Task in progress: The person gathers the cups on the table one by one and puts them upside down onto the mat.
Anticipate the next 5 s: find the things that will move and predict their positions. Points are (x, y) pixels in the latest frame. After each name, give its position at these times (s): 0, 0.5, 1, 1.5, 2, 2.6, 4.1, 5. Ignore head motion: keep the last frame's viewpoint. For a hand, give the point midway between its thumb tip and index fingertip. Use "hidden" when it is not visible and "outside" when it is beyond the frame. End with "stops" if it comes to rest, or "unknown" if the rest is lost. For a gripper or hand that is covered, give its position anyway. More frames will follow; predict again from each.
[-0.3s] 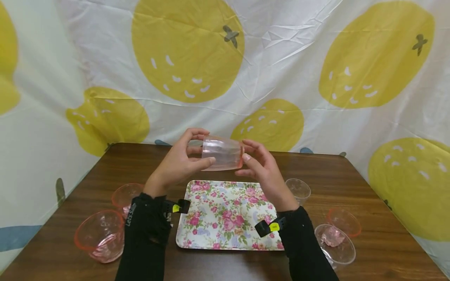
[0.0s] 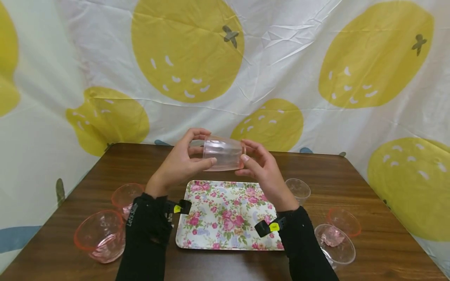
pink translucent plastic cup: (224, 155) (224, 154) (225, 154) (224, 154) (220, 160) (216, 165) (210, 169) (206, 180)
left hand: (210, 147) (211, 147) (210, 143) (207, 141) (203, 139) (200, 141) (192, 140) (190, 141)
right hand: (238, 148) (236, 152) (237, 152) (236, 153) (233, 156) (224, 158) (213, 164) (206, 171)

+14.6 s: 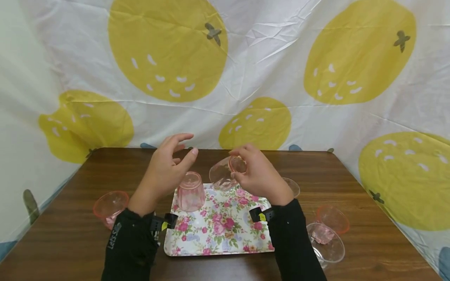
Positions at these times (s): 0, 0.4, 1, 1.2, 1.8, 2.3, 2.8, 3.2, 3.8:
pink translucent plastic cup: (227, 173) (223, 179) (220, 181) (219, 184) (217, 187) stops
right hand: (226, 163) (223, 168) (216, 169) (215, 171) (211, 174) (210, 176) (208, 176) (208, 175) (216, 165)

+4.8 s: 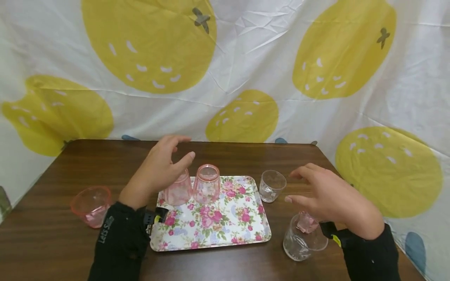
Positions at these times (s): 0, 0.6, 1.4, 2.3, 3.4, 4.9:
clear plastic cup: (304, 237) (303, 237) (302, 237) (288, 214) (262, 172) (247, 162)
left hand: (191, 147) (191, 148) (192, 150) (191, 151) (195, 149) (227, 159)
right hand: (279, 185) (284, 222) (284, 226) (272, 205) (259, 166) (255, 153)

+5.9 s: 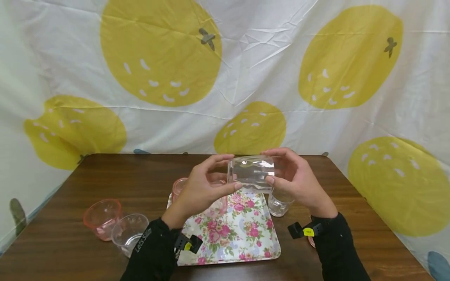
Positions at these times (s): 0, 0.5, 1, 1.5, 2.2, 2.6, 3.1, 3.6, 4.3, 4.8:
clear plastic cup: (252, 173) (258, 181) (252, 182) (249, 180) (246, 191) (244, 192) (245, 194) stops
left hand: (233, 169) (241, 174) (240, 176) (242, 174) (244, 180) (244, 183) (243, 185) (246, 186) (250, 181) (252, 181)
right hand: (259, 165) (276, 154) (281, 149) (276, 147) stops

